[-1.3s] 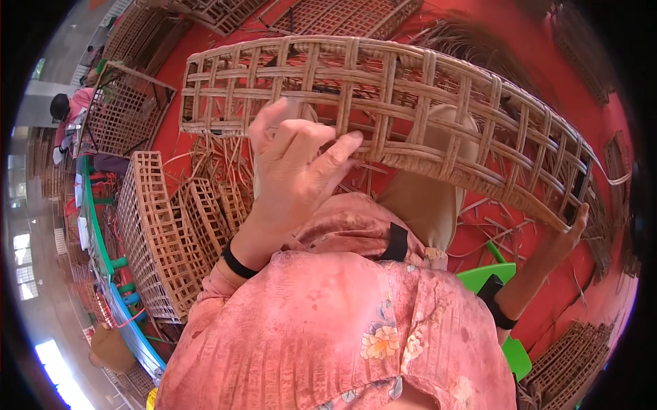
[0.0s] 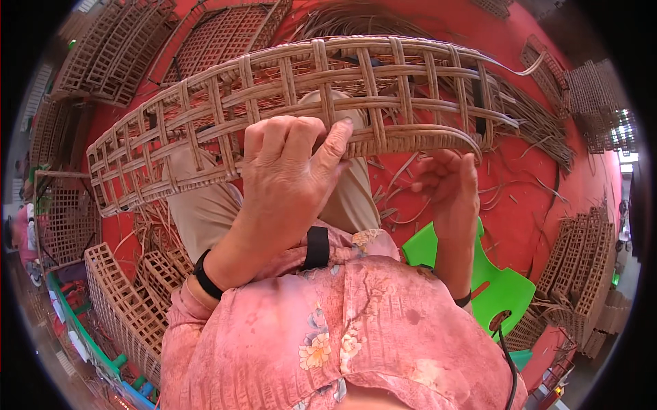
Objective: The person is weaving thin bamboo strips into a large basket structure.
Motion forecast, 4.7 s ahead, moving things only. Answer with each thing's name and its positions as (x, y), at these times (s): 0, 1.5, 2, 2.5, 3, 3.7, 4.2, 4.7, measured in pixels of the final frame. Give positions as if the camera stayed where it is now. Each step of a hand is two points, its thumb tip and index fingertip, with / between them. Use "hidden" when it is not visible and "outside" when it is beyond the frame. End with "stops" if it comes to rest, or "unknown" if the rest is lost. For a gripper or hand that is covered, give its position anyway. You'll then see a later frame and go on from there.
large woven lattice basket: (298, 108) (270, 128) (270, 128) (270, 128) (283, 107) (295, 119) (307, 113) (305, 116)
single flat bamboo strip: (441, 131) (500, 204) (217, 236) (376, 157) (370, 154) (487, 165) (454, 145) (457, 148)
left hand: (336, 172)/(350, 127) (440, 212)/(446, 195) (34, 242)/(58, 207) (332, 163)/(336, 155) (340, 155)/(335, 150) (469, 162)/(472, 146) (447, 147)/(434, 141) (448, 147)/(433, 140)
right hand: (473, 153)/(432, 162) (571, 217)/(564, 203) (317, 252)/(324, 155) (343, 242)/(338, 223) (409, 163)/(405, 145) (507, 164)/(495, 164) (461, 151)/(478, 134) (468, 153)/(487, 133)

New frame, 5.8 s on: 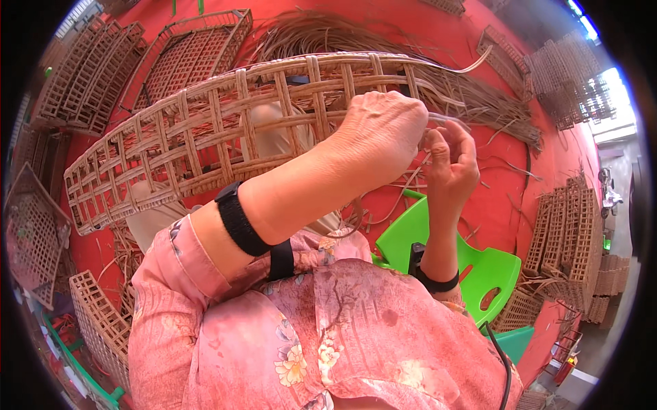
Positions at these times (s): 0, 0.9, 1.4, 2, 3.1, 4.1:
large woven lattice basket: (251, 123) (251, 123) (242, 126) (223, 133) (185, 138) (177, 89)
single flat bamboo strip: (429, 128) (346, 113) (476, 140) (430, 120) hidden hidden
left hand: (414, 134)/(403, 130) (320, 159)/(324, 146) (346, 176)/(354, 135) (347, 158)/(351, 138) (308, 169)/(309, 150) (129, 148)/(109, 132)
right hand: (438, 133)/(447, 123) (476, 131)/(466, 126) (523, 148)/(516, 147) (382, 154)/(384, 136) (376, 149)/(386, 130) (137, 148)/(109, 135)

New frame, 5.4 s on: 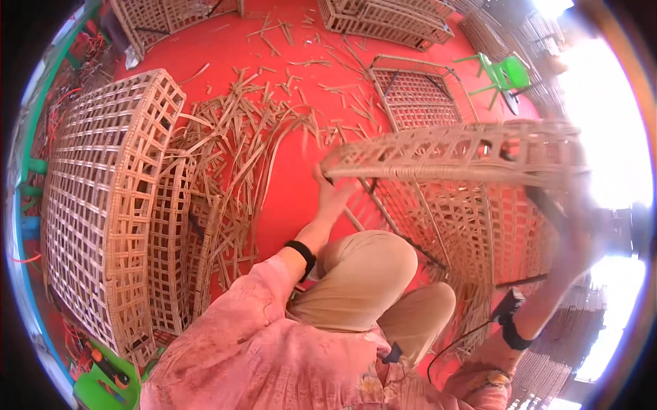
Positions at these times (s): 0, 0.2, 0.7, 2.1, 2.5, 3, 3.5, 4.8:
large woven lattice basket: (467, 190) (486, 158) (460, 139) (459, 272) (458, 272) (444, 284) stops
bunch of long bamboo strips: hidden hidden hidden (494, 380) (494, 380) (494, 380) (478, 363) (493, 352)
left hand: (354, 180)/(327, 157) (304, 82)/(262, 60) (589, 241)/(604, 241) outside (462, 326)/(478, 309) (444, 316)/(458, 301) (487, 372)/(501, 369) (492, 340)/(498, 334)
right hand: (571, 199)/(583, 188) (610, 246)/(617, 239) (470, 288)/(470, 279) (481, 372)/(499, 358) (469, 372)/(489, 357) (462, 399)/(486, 371) (488, 386)/(495, 375) (505, 409)/(493, 404)

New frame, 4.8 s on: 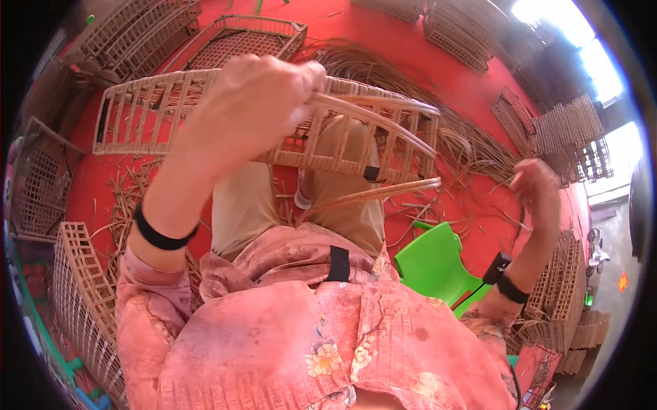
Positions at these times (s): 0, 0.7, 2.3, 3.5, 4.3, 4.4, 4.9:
large woven lattice basket: (282, 128) (264, 111) (261, 103) (236, 97) stops
bunch of long bamboo strips: (364, 111) (234, 50) (245, 79) (298, 113) (195, 134) (188, 130) (184, 77)
left hand: (309, 104)/(300, 92) (161, 75)/(163, 63) (105, 90)/(110, 73) (256, 181)/(258, 104) (113, 213)/(104, 197) (102, 211)/(97, 194) (69, 186)/(75, 188)
right hand: (535, 158)/(517, 169) (261, 47)/(264, 70) (412, 103)/(406, 105) (277, 123)/(282, 125) (270, 207)/(285, 185) (278, 210)/(291, 186) (501, 111)/(490, 107)

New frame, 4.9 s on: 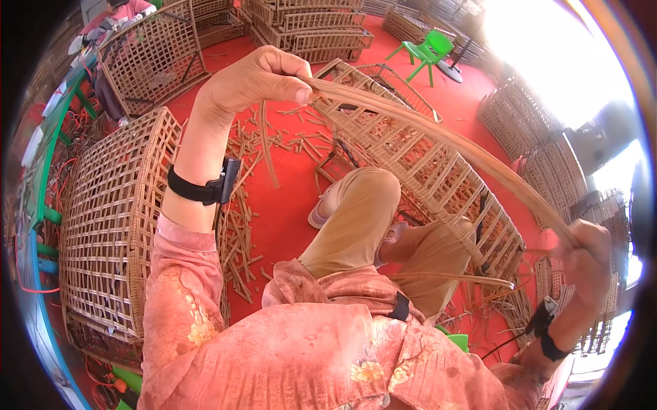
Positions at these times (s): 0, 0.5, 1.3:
bunch of long bamboo strips: (441, 133) (548, 238) (532, 262)
left hand: (311, 101)/(296, 104) (520, 224)/(505, 218) (483, 255)/(476, 245)
right hand: (568, 255)/(562, 253) (595, 310)/(621, 279) (505, 289)/(505, 282)

